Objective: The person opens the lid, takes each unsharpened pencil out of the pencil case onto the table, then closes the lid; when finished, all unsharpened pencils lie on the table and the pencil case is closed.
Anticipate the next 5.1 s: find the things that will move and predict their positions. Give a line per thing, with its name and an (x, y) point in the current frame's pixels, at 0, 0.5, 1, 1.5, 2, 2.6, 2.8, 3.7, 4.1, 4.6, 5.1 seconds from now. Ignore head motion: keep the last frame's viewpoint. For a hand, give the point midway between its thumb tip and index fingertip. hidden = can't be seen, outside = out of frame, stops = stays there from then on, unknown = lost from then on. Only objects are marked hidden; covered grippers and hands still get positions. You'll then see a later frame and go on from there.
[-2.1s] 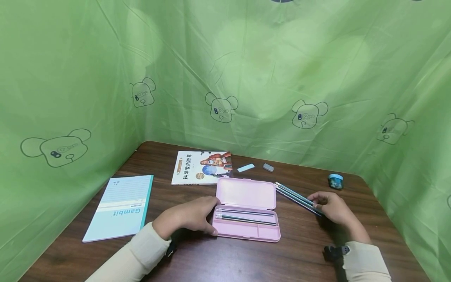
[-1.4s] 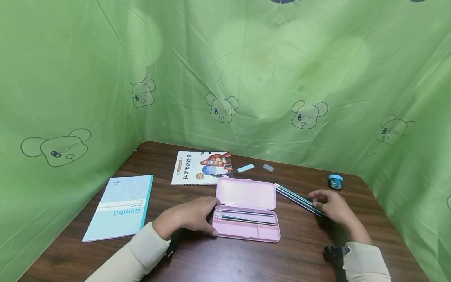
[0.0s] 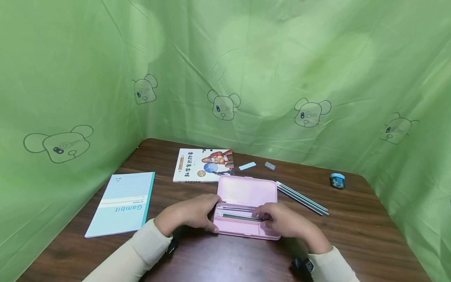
black striped pencil: (247, 218) (248, 220) (249, 217) (254, 204) (291, 190) (298, 197) (299, 198) (299, 202) stops
right hand: (257, 225) (258, 225) (258, 219) (271, 209) (299, 196) (304, 201) (304, 201) (304, 201) (296, 199) (262, 219) (258, 226)

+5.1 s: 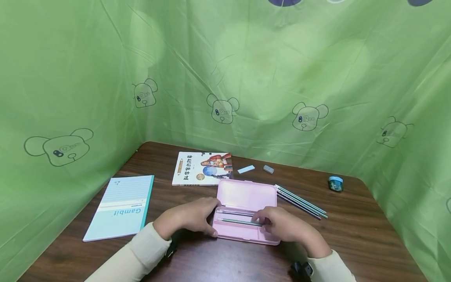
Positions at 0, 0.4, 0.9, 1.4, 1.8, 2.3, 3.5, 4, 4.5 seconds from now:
teal pencil: (246, 222) (246, 223) (248, 219) (254, 206) (276, 192) (301, 193) (306, 198) stops
right hand: (257, 229) (258, 229) (258, 225) (265, 212) (285, 201) (310, 202) (317, 206) stops

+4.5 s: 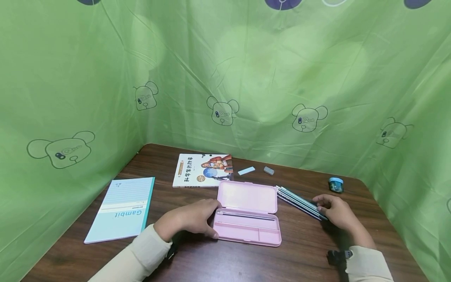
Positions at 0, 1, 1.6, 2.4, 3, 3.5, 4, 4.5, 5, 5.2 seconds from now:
pale yellow pencil: (247, 220) (247, 220) (246, 224) (247, 222) (272, 188) (287, 186) (290, 189) (296, 200) stops
right hand: (317, 206) (261, 225) (257, 229) (257, 224) (282, 198) (295, 194) (299, 197) (300, 205) stops

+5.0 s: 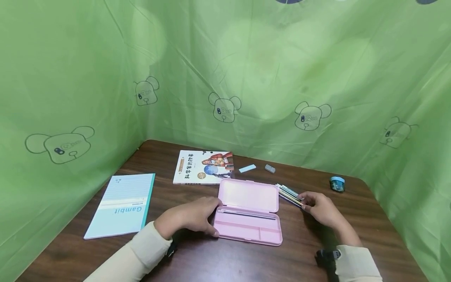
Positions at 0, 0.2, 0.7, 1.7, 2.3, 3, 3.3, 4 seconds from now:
dark blue striped pencil: (248, 215) (248, 215) (248, 215) (248, 218) (247, 224) (247, 222) (250, 213) (285, 190)
right hand: (301, 205) (301, 205) (302, 205) (258, 225) (257, 229) (257, 226) (260, 218) (296, 198)

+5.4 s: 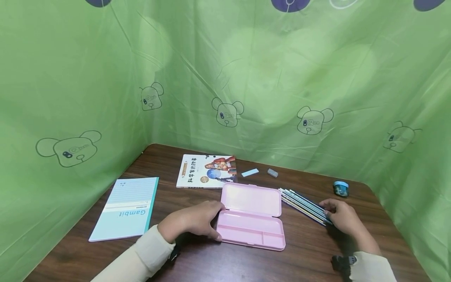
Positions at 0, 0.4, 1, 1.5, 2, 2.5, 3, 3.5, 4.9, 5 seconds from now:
pink pencil case: (252, 216) (252, 216) (252, 216) (252, 216) (252, 216) (251, 216) (250, 221) (249, 230) stops
left hand: (222, 227) (222, 227) (222, 228) (221, 228) (222, 228) (221, 228) (218, 226) (239, 215) unknown
right hand: (324, 210) (324, 211) (324, 210) (324, 210) (313, 203) (274, 191) (277, 204) (259, 220) unknown

